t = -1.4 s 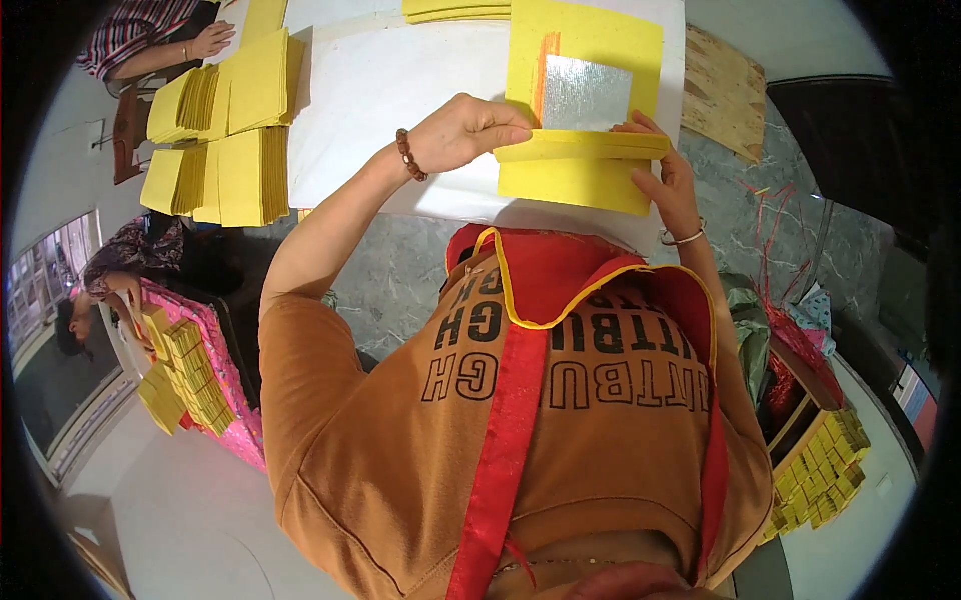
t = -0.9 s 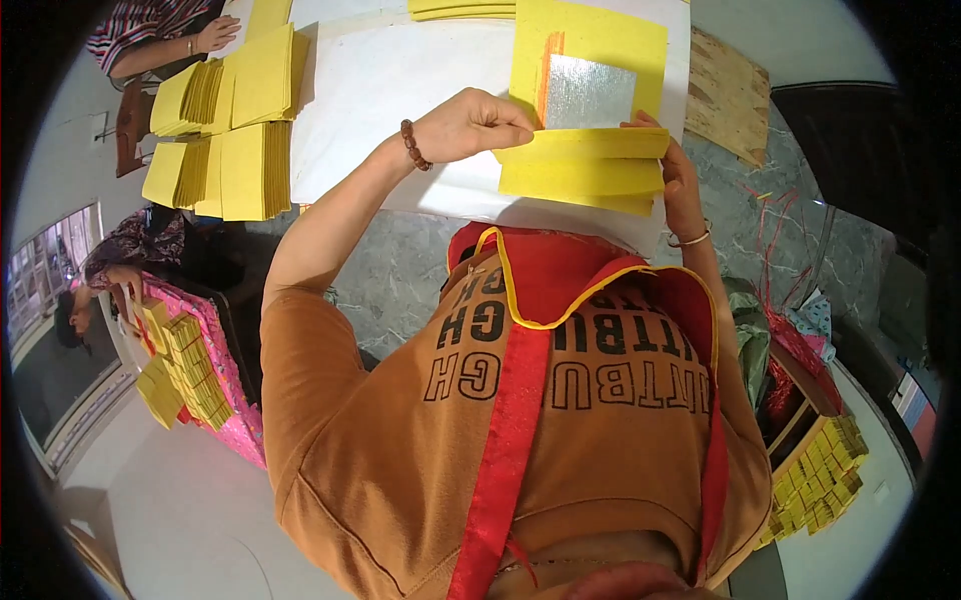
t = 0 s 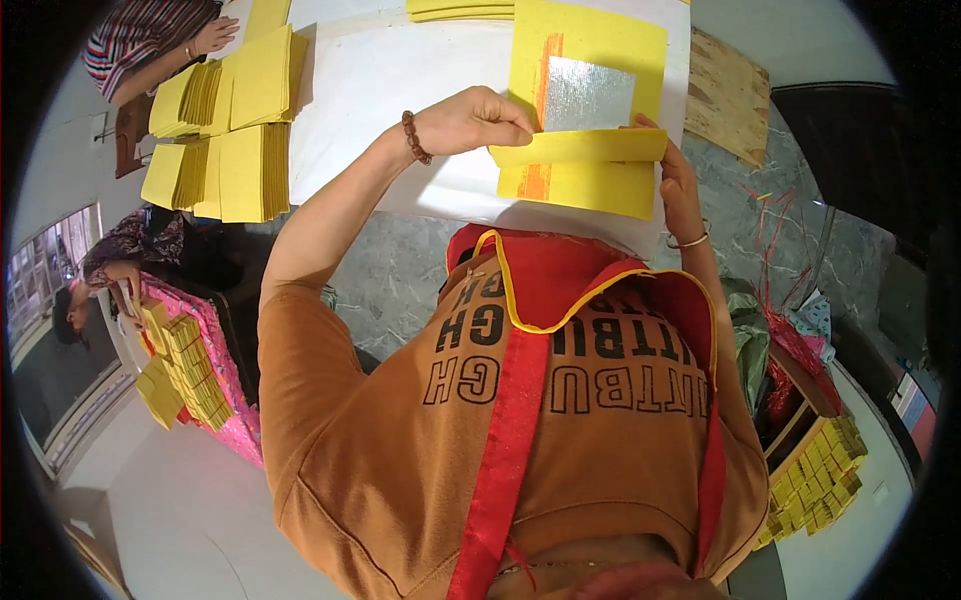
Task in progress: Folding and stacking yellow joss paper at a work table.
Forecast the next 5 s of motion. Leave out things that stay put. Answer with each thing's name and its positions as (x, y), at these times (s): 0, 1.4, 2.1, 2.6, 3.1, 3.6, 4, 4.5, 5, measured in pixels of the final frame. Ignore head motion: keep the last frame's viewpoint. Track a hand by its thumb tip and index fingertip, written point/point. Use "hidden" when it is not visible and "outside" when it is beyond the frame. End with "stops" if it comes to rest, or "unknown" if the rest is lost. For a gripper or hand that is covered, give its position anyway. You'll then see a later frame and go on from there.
bundle of yellow joss paper sheets: (584, 120) (583, 117) (586, 122) (587, 117) (598, 89) outside outside outside outside
left hand: (524, 140)/(527, 149) (526, 118)/(511, 84) unknown
right hand: (660, 181)/(634, 126) (632, 156)/(642, 122) (628, 165)/(639, 130) (599, 216)/(601, 176) (710, 173)/(696, 135) (662, 174)/(643, 155) (643, 173)/(638, 150) (627, 175)/(626, 151) (664, 155)/(631, 144)

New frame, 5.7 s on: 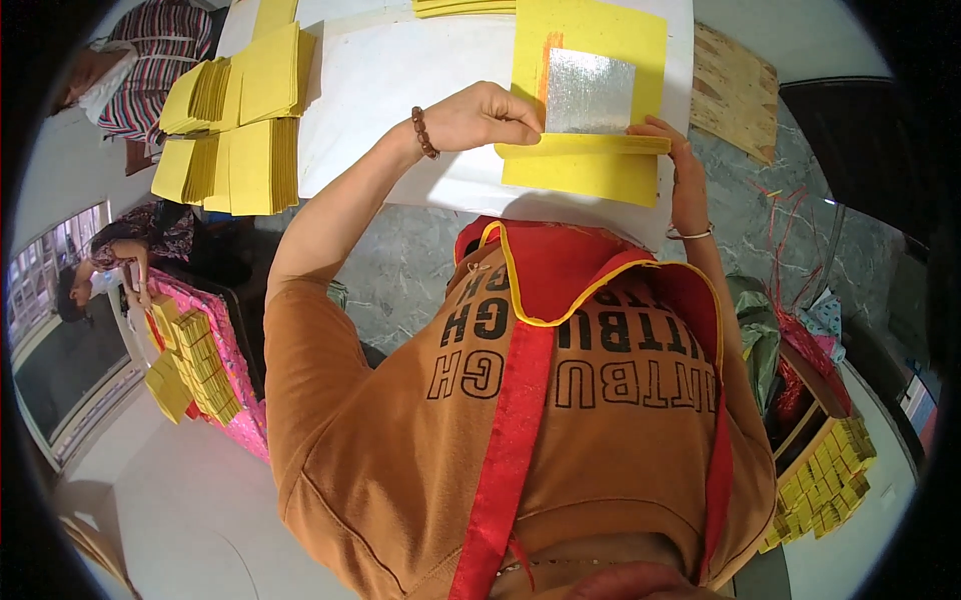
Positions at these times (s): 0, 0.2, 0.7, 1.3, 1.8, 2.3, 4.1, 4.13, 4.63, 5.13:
bundle of yellow joss paper sheets: (587, 112) (586, 113) (590, 115) (591, 117) (583, 106) (586, 103) outside outside outside hidden
left hand: (534, 138)/(536, 142) (533, 138)/(535, 145) (526, 150)/(543, 117) (521, 137)/(517, 136) (527, 102)/(517, 111) (562, 137)/(556, 79) (466, 15)/outside (469, 16)/outside (462, 16)/outside (521, 195)/(557, 144)
right hand: (674, 143)/(641, 127) (667, 150)/(638, 129) (642, 146)/(641, 128) (641, 172)/(646, 148) (637, 128)/(654, 101) (635, 125)/(649, 115) (677, 147)/(663, 132) (677, 147)/(663, 131) (630, 167)/(629, 147) (629, 157)/(625, 139)

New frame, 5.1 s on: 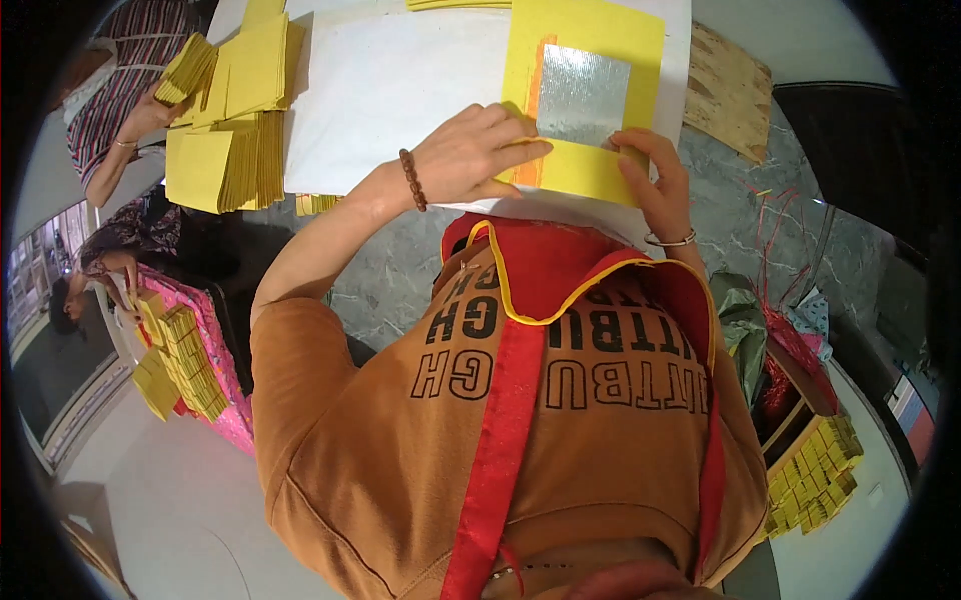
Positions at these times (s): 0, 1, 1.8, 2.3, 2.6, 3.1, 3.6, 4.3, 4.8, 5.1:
bundle of yellow joss paper sheets: (580, 97) (581, 110) (581, 103) (576, 95) (576, 94) (577, 97) (578, 90) outside outside outside
left hand: (512, 196)/(550, 145) (522, 145)/(526, 141) (516, 119)/(513, 110) (520, 84)/(512, 94) (512, 78)/(496, 47) (566, 180)/(579, 111) (565, 125)/(589, 96) (467, 9)/outside (463, 7)/outside (474, 19)/outside
right hand: (622, 160)/(619, 142) (632, 169)/(627, 138) (629, 159)/(632, 142) (625, 121)/(637, 93) (624, 128)/(636, 103) (583, 182)/(594, 141) (698, 141)/(680, 121) (690, 149)/(671, 135) (654, 155)/(658, 131) (637, 172)/(639, 143)

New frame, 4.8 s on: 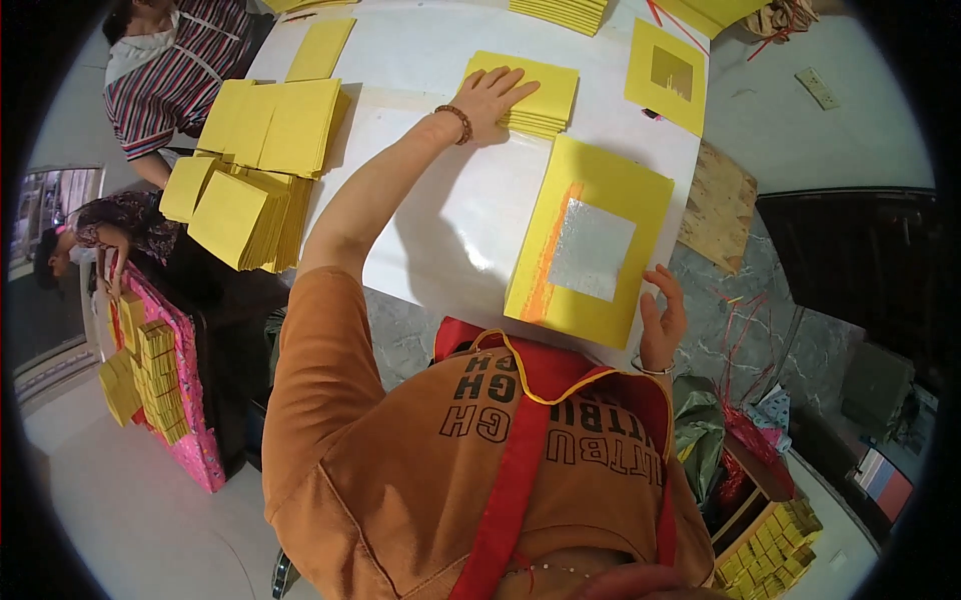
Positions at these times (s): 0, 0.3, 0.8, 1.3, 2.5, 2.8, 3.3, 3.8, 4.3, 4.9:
bundle of yellow joss paper sheets: (592, 242) (592, 242) (592, 242) (592, 250) (588, 259) (588, 261) (594, 262) (596, 246) stops
left hand: (501, 121)/(537, 83) (514, 147)/(544, 99) (520, 324)/(557, 271) (525, 317)/(546, 287) (522, 275)/(523, 278) (526, 276)/(526, 282) (519, 263)/(549, 247) (536, 241)/(531, 238) (536, 230)/(526, 199) (576, 314)/(602, 265)
right hand: (642, 298)/(649, 276) (624, 312)/(631, 287) (620, 293)/(620, 276) (621, 298)/(620, 276) (656, 308)/(622, 270) (647, 318)/(625, 272) (626, 297)/(628, 283) (628, 284)/(630, 266) (625, 270)/(637, 246) (617, 279)/(645, 259)

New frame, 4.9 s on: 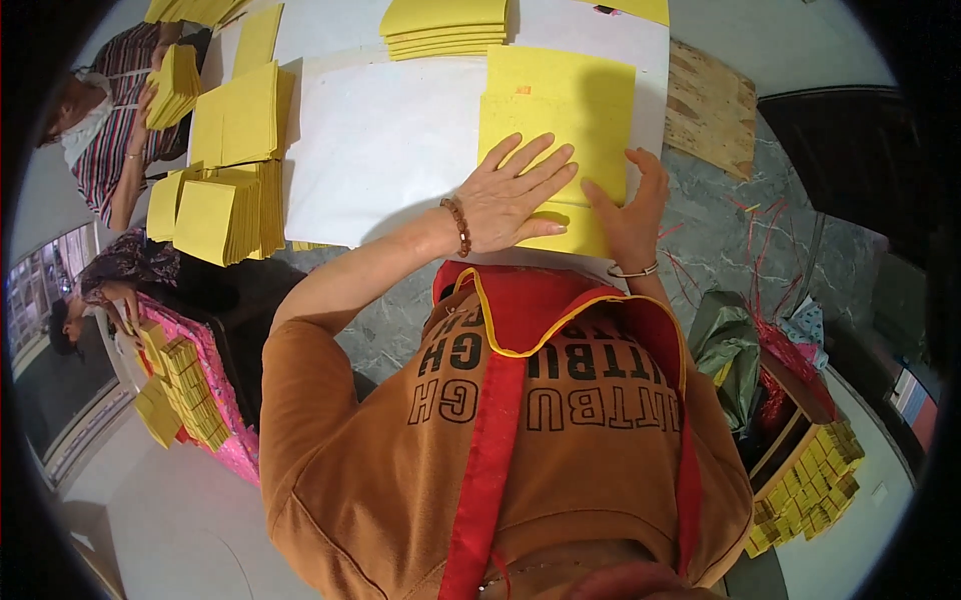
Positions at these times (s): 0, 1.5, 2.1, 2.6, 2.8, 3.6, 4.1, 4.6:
bundle of yellow joss paper sheets: (554, 148) (455, 13) outside stops
left hand: (557, 226)/(574, 167) (447, 56)/(463, 13) (458, 70)/(476, 22) (508, 225)/(518, 197) (504, 214)/(505, 204) (500, 189)/(504, 192) stops
right hand: (599, 182)/(626, 155) (619, 203)/(646, 155) (608, 214)/(612, 183) (627, 181)/(607, 176) (631, 182)/(607, 175) (645, 179)/(609, 169) (602, 214)/(609, 168) (606, 203)/(606, 170)

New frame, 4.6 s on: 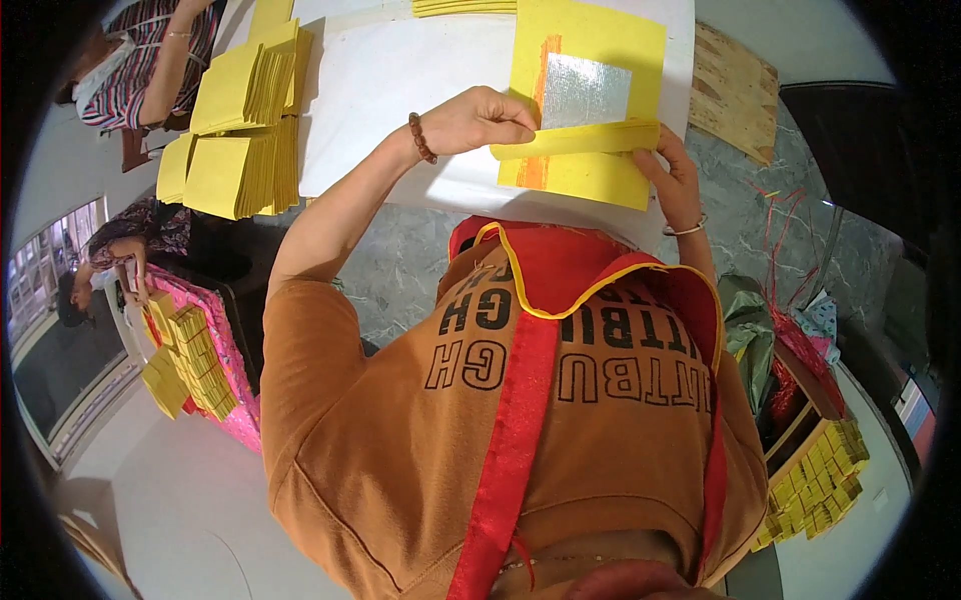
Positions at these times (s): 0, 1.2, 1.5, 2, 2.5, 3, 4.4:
bundle of yellow joss paper sheets: (583, 112) (589, 60) (591, 59) (593, 56) (588, 62) (570, 4) outside
stack of folded yellow joss paper: (464, 6) (464, 6) (464, 6) (464, 6) (464, 6) (464, 6) outside
left hand: (529, 142)/(531, 142) (529, 60)/(509, 80) (531, 54)/(513, 69) (604, 120)/(615, 62) (587, 111)/(604, 63) (541, 18)/outside outside
right hand: (634, 163)/(634, 131) (642, 76)/(654, 73) (642, 77)/(667, 62) (641, 77)/(650, 69) (632, 106)/(641, 81) (711, 106)/(691, 81) outside

